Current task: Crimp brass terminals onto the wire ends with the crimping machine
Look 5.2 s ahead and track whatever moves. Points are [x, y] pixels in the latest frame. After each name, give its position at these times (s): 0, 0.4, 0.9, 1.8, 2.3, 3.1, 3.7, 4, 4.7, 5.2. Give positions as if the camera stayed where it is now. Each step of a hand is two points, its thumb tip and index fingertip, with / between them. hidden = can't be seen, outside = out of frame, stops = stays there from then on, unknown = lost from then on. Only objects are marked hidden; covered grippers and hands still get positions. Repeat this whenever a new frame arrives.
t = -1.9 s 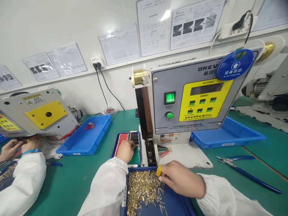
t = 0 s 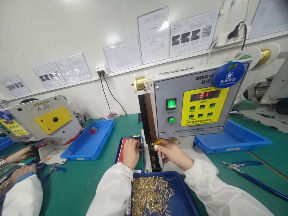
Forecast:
brass terminal: [153, 145] [152, 144] [153, 144] [152, 144] [152, 145] [152, 144] [152, 145] [154, 143] [174, 146] hidden
short insulated wires: hidden [147, 145] [148, 145] [148, 145] [148, 145] [148, 145] [148, 145] [149, 144] [167, 147] [168, 152]
left hand: [138, 144]/[140, 145] [142, 145]/[146, 144] [142, 146]/[146, 145] [143, 146]/[147, 145] stops
right hand: [155, 145]/[156, 148] [155, 144]/[156, 148] [155, 144]/[157, 149] [155, 143]/[157, 148] [155, 144]/[157, 148] [155, 145]/[156, 148] [154, 145]/[156, 148] [157, 143]/[160, 148] [176, 144]/[181, 148] [175, 147]/[178, 151]

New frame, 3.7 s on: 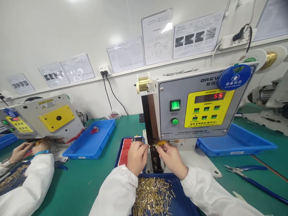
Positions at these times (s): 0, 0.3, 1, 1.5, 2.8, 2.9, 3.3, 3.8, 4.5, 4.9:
brass terminal: [154, 145] [156, 144] [177, 147] hidden hidden hidden hidden hidden hidden hidden
short insulated wires: [150, 146] [151, 145] [170, 148] [170, 153] hidden hidden hidden hidden hidden hidden
left hand: [146, 148]/[149, 146] [146, 148]/[149, 147] [146, 147]/[148, 146] [146, 147]/[149, 147] [136, 146]/[139, 143] [132, 142]/[132, 138] [123, 148]/[126, 147] [123, 146]/[126, 148] stops
right hand: [157, 145]/[158, 149] [159, 144]/[162, 149] [179, 146]/[183, 149] [178, 149]/[180, 153] [171, 192]/[175, 192] [169, 188]/[172, 191] [167, 188]/[171, 191] [168, 186]/[170, 191] [169, 186]/[170, 191] [165, 181]/[167, 186]

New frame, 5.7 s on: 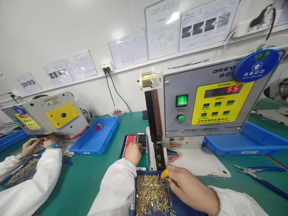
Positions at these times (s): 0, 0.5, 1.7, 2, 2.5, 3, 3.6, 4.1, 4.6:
brass terminal: hidden hidden hidden hidden [160, 158] [158, 143] stops
left hand: [139, 149]/[143, 151] [140, 149]/[143, 151] [140, 143]/[142, 146] [140, 142]/[142, 145] [144, 141]/[146, 142] [147, 143]/[151, 142] stops
right hand: [172, 177]/[170, 184] [170, 180]/[167, 183] [171, 179]/[171, 184] [171, 178]/[167, 182] [163, 161]/[162, 159] [160, 144]/[162, 147] stops

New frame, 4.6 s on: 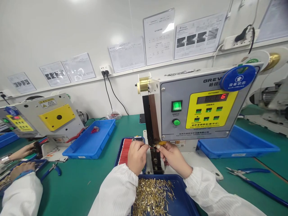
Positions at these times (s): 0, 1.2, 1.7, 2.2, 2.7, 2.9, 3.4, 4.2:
brass terminal: [155, 146] [154, 146] [155, 146] [169, 144] hidden hidden hidden hidden
short insulated wires: [151, 147] [150, 147] [151, 147] [161, 144] [169, 155] hidden hidden hidden
left hand: [144, 148]/[149, 147] [146, 147]/[149, 148] [146, 148]/[149, 148] [146, 147]/[148, 148] [146, 147]/[148, 147] [147, 147]/[149, 147] [145, 145]/[147, 144] [138, 152]/[140, 155]
right hand: [157, 145]/[160, 149] [157, 146]/[160, 150] [157, 146]/[160, 151] [173, 145]/[172, 148] [177, 153]/[176, 156] [170, 168]/[174, 175] [166, 190]/[170, 193] [167, 191]/[173, 195]

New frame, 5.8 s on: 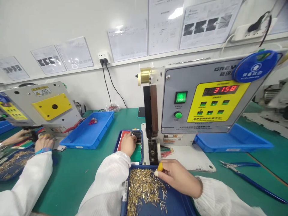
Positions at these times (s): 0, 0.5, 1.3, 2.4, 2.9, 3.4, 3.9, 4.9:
brass terminal: [156, 171] [152, 153] [152, 140] stops
left hand: [135, 139]/[136, 141] [134, 139]/[136, 142] [134, 138]/[136, 141] [134, 136]/[136, 138] [142, 139]/[146, 138] [142, 139]/[146, 139] [142, 140]/[147, 139] [144, 140]/[147, 139]
right hand: [156, 170]/[164, 178] [155, 153]/[153, 151] [154, 139]/[156, 144] stops

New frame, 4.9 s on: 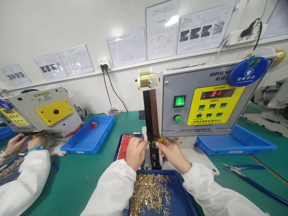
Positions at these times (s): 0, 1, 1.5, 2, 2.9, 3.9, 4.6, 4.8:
short insulated wires: [149, 143] [150, 142] [149, 142] [149, 142] [150, 143] [144, 146] [147, 143] [148, 142]
left hand: [145, 144]/[149, 143] [145, 144]/[148, 142] [145, 143]/[147, 139] [144, 144]/[148, 143] [144, 144]/[147, 144] [134, 143]/[137, 147] [137, 142]/[140, 144] [141, 143]/[145, 143]

